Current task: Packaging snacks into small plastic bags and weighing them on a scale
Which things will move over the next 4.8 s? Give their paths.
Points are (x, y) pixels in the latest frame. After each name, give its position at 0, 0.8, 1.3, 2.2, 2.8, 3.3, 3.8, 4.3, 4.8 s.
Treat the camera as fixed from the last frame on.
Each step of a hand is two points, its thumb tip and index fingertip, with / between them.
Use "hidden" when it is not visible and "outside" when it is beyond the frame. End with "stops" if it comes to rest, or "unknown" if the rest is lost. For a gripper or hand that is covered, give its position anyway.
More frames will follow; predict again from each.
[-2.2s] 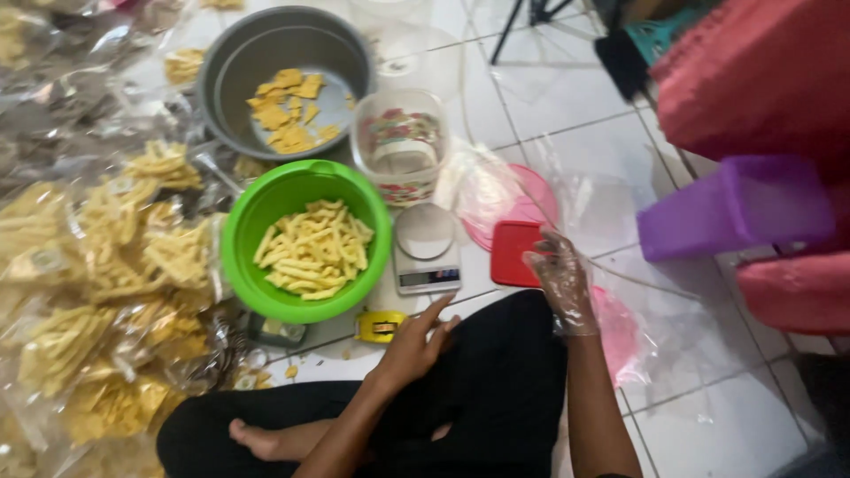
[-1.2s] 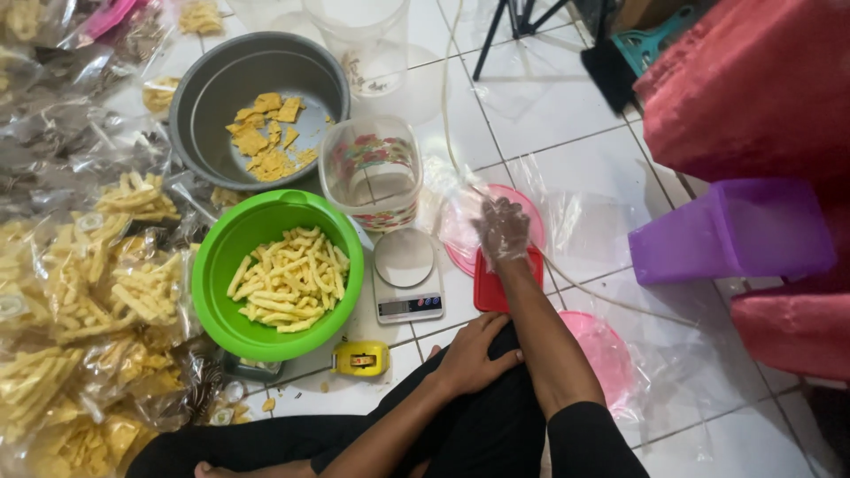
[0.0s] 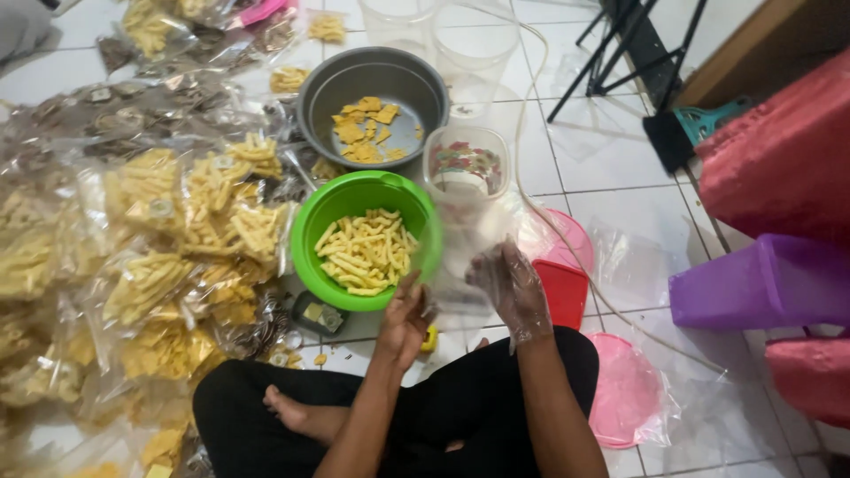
small clear plastic bag: (465, 246) (375, 271) (359, 282) (321, 335) (327, 333) (334, 326) (354, 326) (340, 337) (338, 337)
left hand: (418, 292)/(417, 273) (324, 297)/(326, 297) (301, 300)/(304, 317) (329, 342)/(306, 366) (325, 337)/(314, 340) (309, 332)/(309, 318) (354, 356)/(354, 329) (380, 368)/(383, 340) (392, 392)/(394, 366)
right hand: (508, 245)/(496, 258) (435, 261)/(433, 261) (415, 266)/(418, 275) (327, 345)/(323, 331) (321, 361)/(329, 317) (363, 336)/(348, 332) (377, 344)/(389, 351) (367, 355)/(367, 335) (323, 330)/(319, 305)

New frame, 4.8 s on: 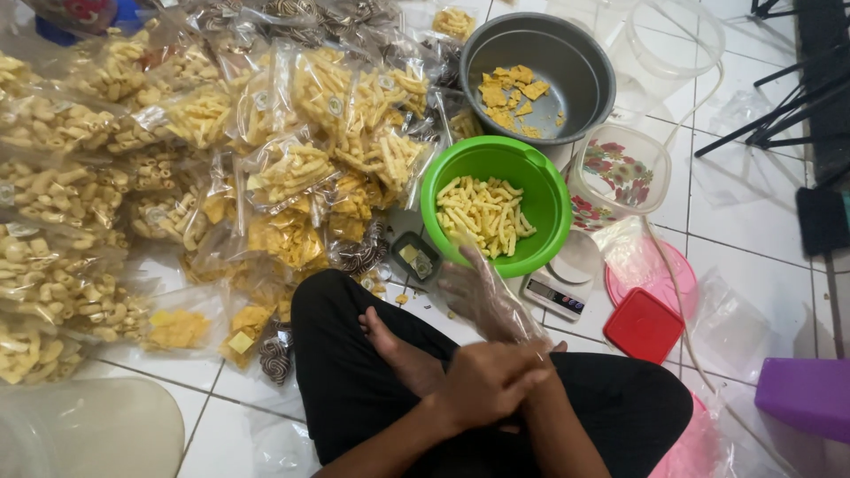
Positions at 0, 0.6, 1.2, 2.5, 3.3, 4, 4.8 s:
small clear plastic bag: (485, 292) (449, 296) (414, 264) (408, 228) stops
handful of yellow snack sticks: hidden hidden hidden hidden (471, 209) (463, 210) (400, 236)
left hand: (538, 365)/(546, 341) (425, 268)/(400, 260) (357, 229)/(369, 231) (347, 222)/(369, 230) (348, 222)/(369, 224) (347, 225)/(368, 228) (364, 230)/(384, 219)
right hand: (471, 280)/(455, 255) (433, 279)/(423, 266) (449, 280)/(442, 273) (460, 230)/(460, 221) (470, 228)/(474, 206) (474, 225)/(466, 200) (424, 207)/(408, 192)

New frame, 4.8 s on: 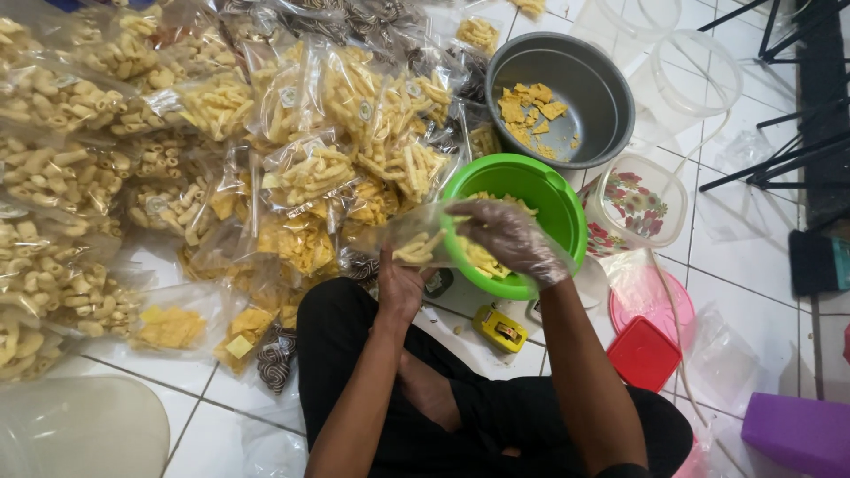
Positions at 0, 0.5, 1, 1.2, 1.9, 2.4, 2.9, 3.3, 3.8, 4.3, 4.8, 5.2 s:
handful of yellow snack sticks: hidden hidden hidden hidden hidden hidden (512, 219) (486, 222) (421, 233) hidden hidden hidden
right hand: (462, 227)/(445, 210) (480, 261)/(486, 221) (480, 253)/(469, 224) (466, 253)/(471, 223) (465, 253)/(468, 243) (466, 266)/(473, 255) (495, 230)/(498, 220) (472, 238)/(472, 218) (449, 236)/(421, 214) (483, 216)/(488, 198) (475, 237)/(480, 233) (465, 246)/(474, 238)

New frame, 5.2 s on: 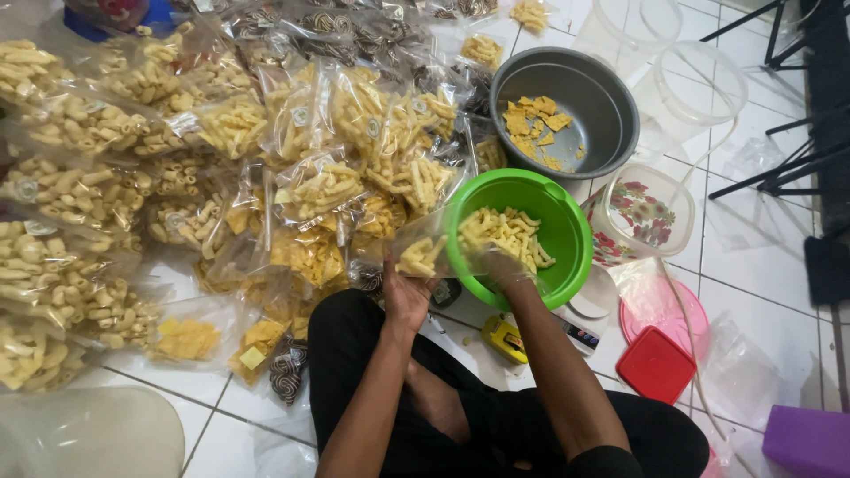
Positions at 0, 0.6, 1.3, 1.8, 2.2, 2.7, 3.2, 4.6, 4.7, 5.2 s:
handful of yellow snack sticks: hidden hidden (516, 230) (447, 243) hidden hidden hidden hidden hidden hidden
handful of yellow snack sticks: hidden hidden hidden hidden hidden hidden hidden (481, 258) (485, 252) (462, 232)
right hand: (473, 260)/(481, 251) (479, 282)/(487, 262) (517, 239)/(519, 222) (460, 252)/(449, 224) (447, 240)/(427, 225) (495, 201)/(488, 188) (500, 261)/(501, 248) (485, 279)/(481, 266) (496, 260)/(490, 245) (452, 250)/(450, 230)

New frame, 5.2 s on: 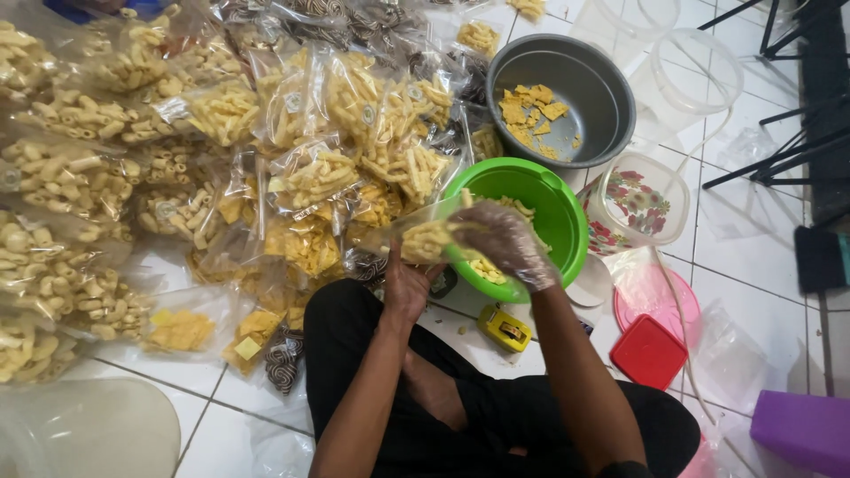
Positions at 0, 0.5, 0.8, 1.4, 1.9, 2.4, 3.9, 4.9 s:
small clear plastic bag: (433, 234) (443, 240) (439, 238) (437, 236) (450, 240) (436, 240) (450, 246) (627, 317)
left hand: (391, 239)/(413, 231) (395, 240)/(418, 231) (388, 241)/(415, 232) (384, 232)/(418, 260) (429, 254)/(449, 263) (402, 243)/(430, 240) (400, 235)/(429, 226) (513, 252)/(513, 254)
right hand: (449, 238)/(446, 218) (437, 244)/(418, 238) (447, 237)/(421, 236) (435, 249)/(435, 234) (444, 218)/(445, 218) (434, 243)/(434, 228) (480, 258)/(481, 258) (660, 313)/(650, 307)

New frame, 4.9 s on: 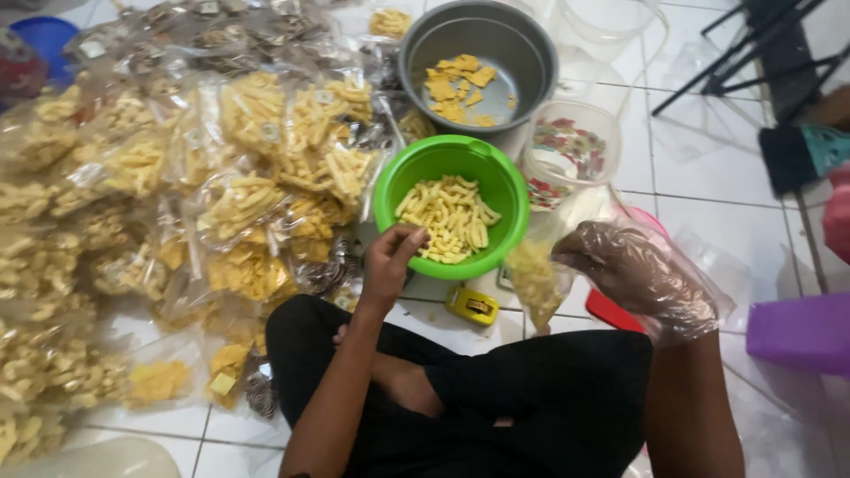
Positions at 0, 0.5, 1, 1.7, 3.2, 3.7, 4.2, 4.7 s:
small clear plastic bag: (538, 272) (572, 277) (588, 265) (577, 219) (574, 207) (540, 210) (393, 255) (365, 257)
left hand: (420, 234)/(426, 235) (597, 237)/(581, 244) (586, 249)/(575, 249) (566, 207)/(567, 207) (575, 186)/(569, 174) (481, 253)/(493, 252) (381, 259)/(380, 237) (358, 267)/(347, 244)
right hand: (565, 261)/(559, 256) (584, 273)/(584, 260) (606, 264)/(609, 264) (605, 216)/(599, 213) (599, 208)/(603, 207) (548, 216)/(555, 211) (397, 264)/(391, 259) (350, 280)/(359, 263)

